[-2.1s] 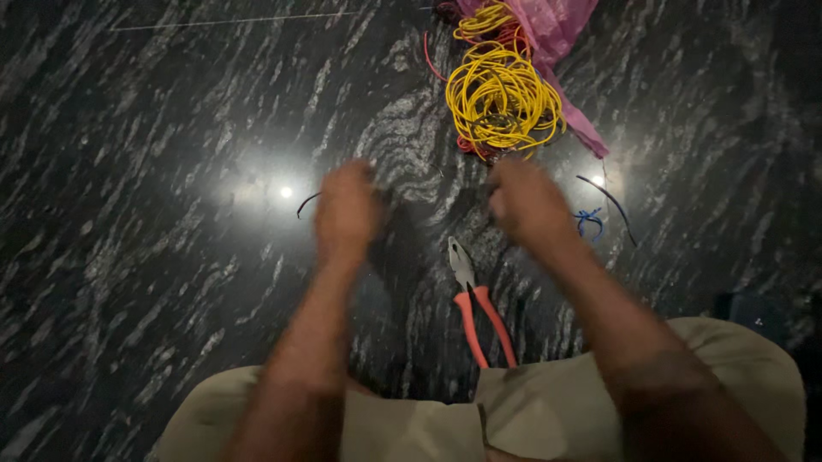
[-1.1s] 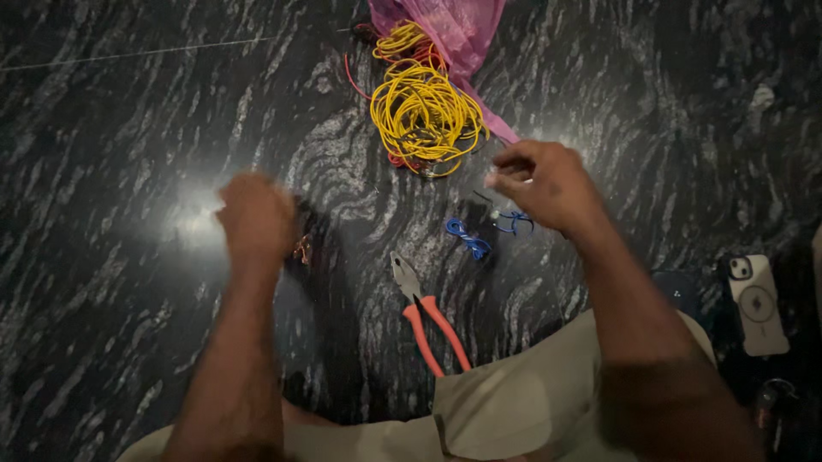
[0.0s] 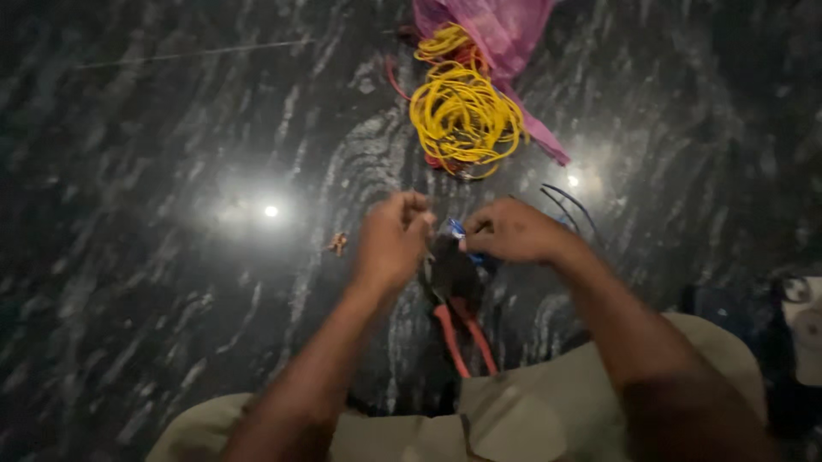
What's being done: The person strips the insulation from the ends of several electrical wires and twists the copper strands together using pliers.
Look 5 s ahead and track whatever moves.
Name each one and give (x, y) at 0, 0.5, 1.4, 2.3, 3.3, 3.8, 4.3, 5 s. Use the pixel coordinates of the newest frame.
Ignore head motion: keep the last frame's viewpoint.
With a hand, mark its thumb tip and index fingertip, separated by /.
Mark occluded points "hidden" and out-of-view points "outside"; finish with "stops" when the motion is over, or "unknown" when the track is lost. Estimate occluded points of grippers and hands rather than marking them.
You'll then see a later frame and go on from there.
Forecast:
long blue and white wire: (460, 235) (434, 222) (428, 210) (410, 206) (447, 222) (448, 189) (464, 216) (494, 194)
left hand: (427, 215)/(426, 204) (426, 201)/(426, 200) (410, 188)/(410, 189) (423, 202)/(421, 206) (433, 245)/(438, 234) (433, 228)/(431, 204) (394, 278)/(395, 258) (343, 263)/(344, 263)
right hand: (464, 250)/(467, 240) (448, 231)/(443, 220) (447, 221)/(434, 196) (438, 227)/(436, 224) (454, 201)/(453, 183) (439, 206)/(435, 211) (576, 147)/(565, 133) (686, 107)/(702, 99)

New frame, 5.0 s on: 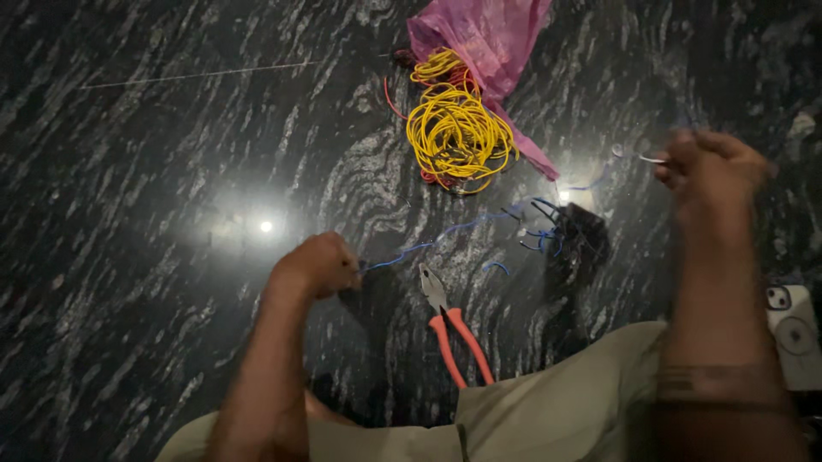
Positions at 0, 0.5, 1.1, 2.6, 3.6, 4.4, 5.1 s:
red-handled pliers: (443, 313) (443, 313) (443, 313) (422, 281) (528, 170) (452, 190) (493, 176)
long blue and white wire: (495, 216) (496, 189) (458, 222) (292, 183) (309, 196) (352, 225) (88, 197)
left hand: (348, 280)/(349, 280) (293, 226)/(291, 219) (361, 234)/(362, 210) (364, 180)/(373, 165) (146, 142)/(192, 188) (207, 153)/(253, 173) outside/(35, 176)
right hand: (678, 136)/(693, 129) (759, 137)/(745, 143) (575, 163)/(575, 151) (451, 317)/(440, 310) (525, 193)/(510, 184) (453, 217)/(438, 195) (486, 187)/(483, 176)

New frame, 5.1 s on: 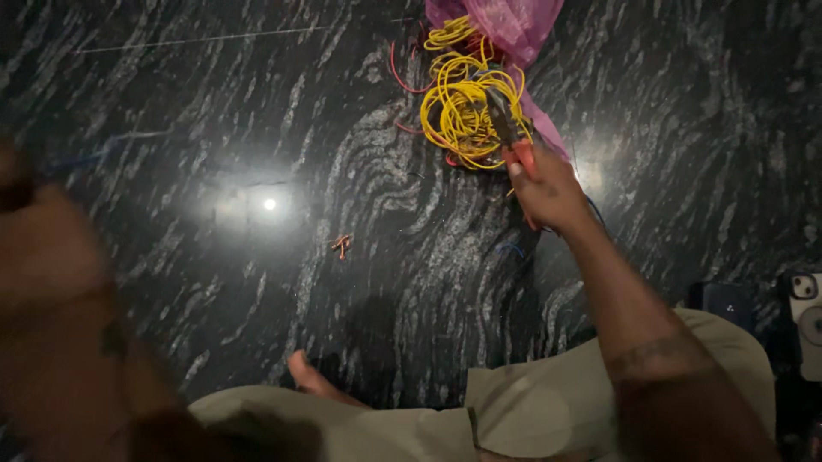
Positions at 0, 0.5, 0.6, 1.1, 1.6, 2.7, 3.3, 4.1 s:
red-handled pliers: (516, 148) (586, 121) (559, 149) (449, 223) (442, 222) (433, 239) (426, 238) (399, 268)
long blue and white wire: (84, 160) (378, 137) (400, 166) (402, 182) (391, 184) (391, 192) (392, 209) (341, 167)
left hand: outside/(22, 134) (392, 167)/(373, 194) (412, 190)/(390, 209) (406, 199)/(390, 203) (393, 199)/(380, 201) (394, 201)/(387, 207) (394, 217)/(395, 209) (336, 170)/(340, 170)
right hand: (507, 160)/(503, 148) (581, 143)/(565, 136) (546, 174)/(537, 157) (458, 267)/(447, 251) (454, 264)/(439, 222) (427, 266)/(426, 276) (423, 264)/(433, 267) (390, 318)/(379, 313)

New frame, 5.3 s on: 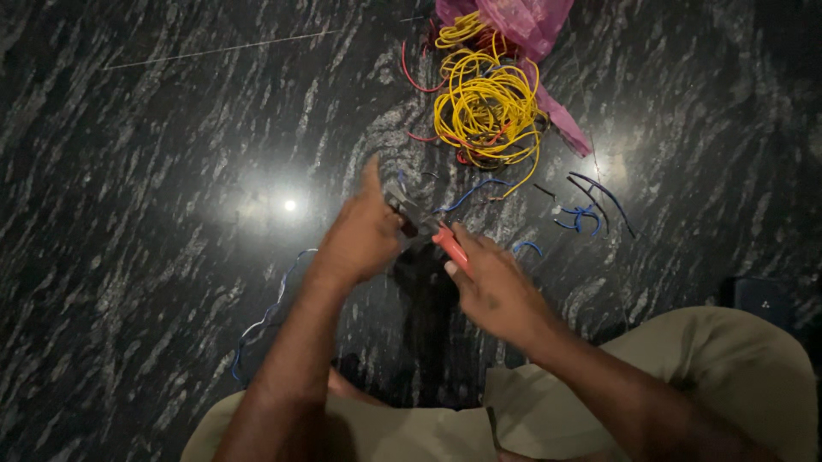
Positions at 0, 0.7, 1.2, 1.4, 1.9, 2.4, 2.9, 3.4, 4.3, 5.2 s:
red-handled pliers: (439, 235) (470, 206) (444, 227) (447, 222) (441, 229) (431, 239) (442, 232) (427, 247) stops
left hand: (393, 220)/(368, 150) (392, 198)/(396, 197) (407, 206)/(403, 203) (401, 201)/(397, 208) (390, 204)/(390, 205) (394, 204)/(389, 208) (391, 203)/(396, 206) (379, 208)/(385, 215) (385, 205)/(393, 201) (381, 198)/(395, 201)
right hand: (451, 267)/(458, 222) (474, 233)/(469, 244) (446, 260)/(444, 253) (453, 251)/(443, 241) (450, 262)/(463, 270) (439, 269)/(453, 278) (440, 261)/(454, 270) (431, 265)/(423, 293) (431, 269)/(418, 290) (424, 263)/(402, 294)

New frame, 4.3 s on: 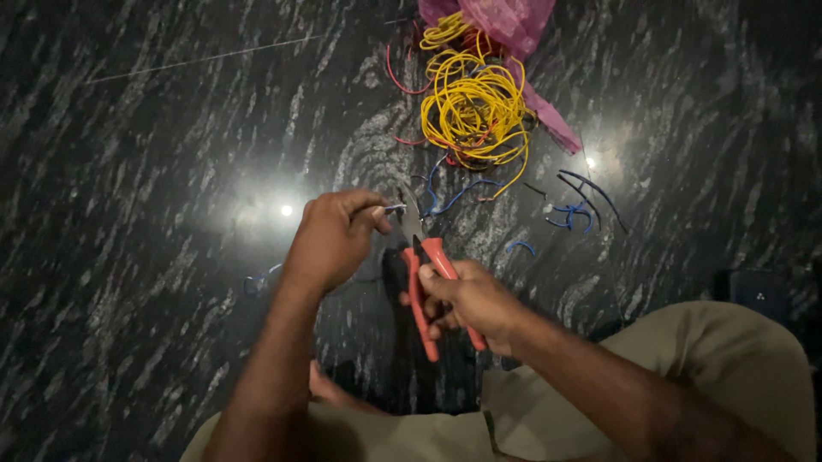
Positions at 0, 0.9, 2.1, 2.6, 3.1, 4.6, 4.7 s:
red-handled pliers: (419, 248) (415, 250) (426, 250) (435, 236) (456, 206) (424, 242) (425, 240)
long blue and white wire: (390, 208) (384, 201) (390, 195) (399, 209) (375, 180) (374, 222) (389, 212)
left hand: (376, 209)/(385, 204) (371, 202)/(385, 204) (379, 194)/(383, 193) (401, 220)/(388, 207) (367, 197)/(373, 204) (359, 172)/(356, 176) (399, 219)/(386, 219)
right hand: (424, 271)/(412, 293) (416, 266)/(396, 298) (432, 282)/(425, 290) (442, 261)/(446, 247) (457, 237)/(446, 226) (428, 267)/(433, 281) (428, 269)/(434, 280)

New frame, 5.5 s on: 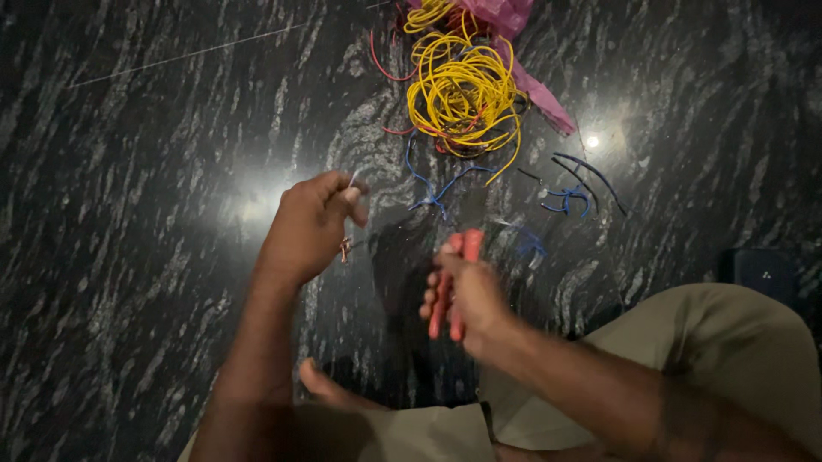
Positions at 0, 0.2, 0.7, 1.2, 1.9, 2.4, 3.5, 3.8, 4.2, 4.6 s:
red-handled pliers: (464, 241) (482, 238) (413, 240) (420, 225) (421, 225) (432, 213) (447, 236) (445, 232) (448, 223) (459, 217)
long blue and white wire: (353, 180) (369, 177) (376, 174) (385, 194) (381, 189) (399, 175) (411, 208) (418, 202) (419, 186) (405, 168)
left hand: (355, 190)/(365, 194) (358, 189)/(375, 183) (372, 186)/(369, 194) (382, 204)/(377, 195) (376, 196)/(380, 204) (392, 192)/(402, 203) (429, 218)/(396, 239) (440, 213)/(396, 231) (414, 198)/(418, 201) (405, 196)/(397, 194)
right hand: (443, 245)/(431, 269) (453, 252)/(445, 259) (409, 272)/(410, 261) (419, 248)/(421, 231) (420, 252)/(417, 235) (430, 233)/(439, 215) (441, 263)/(447, 279) (444, 251)/(438, 262) (449, 245)/(451, 266) (458, 245)/(458, 247)

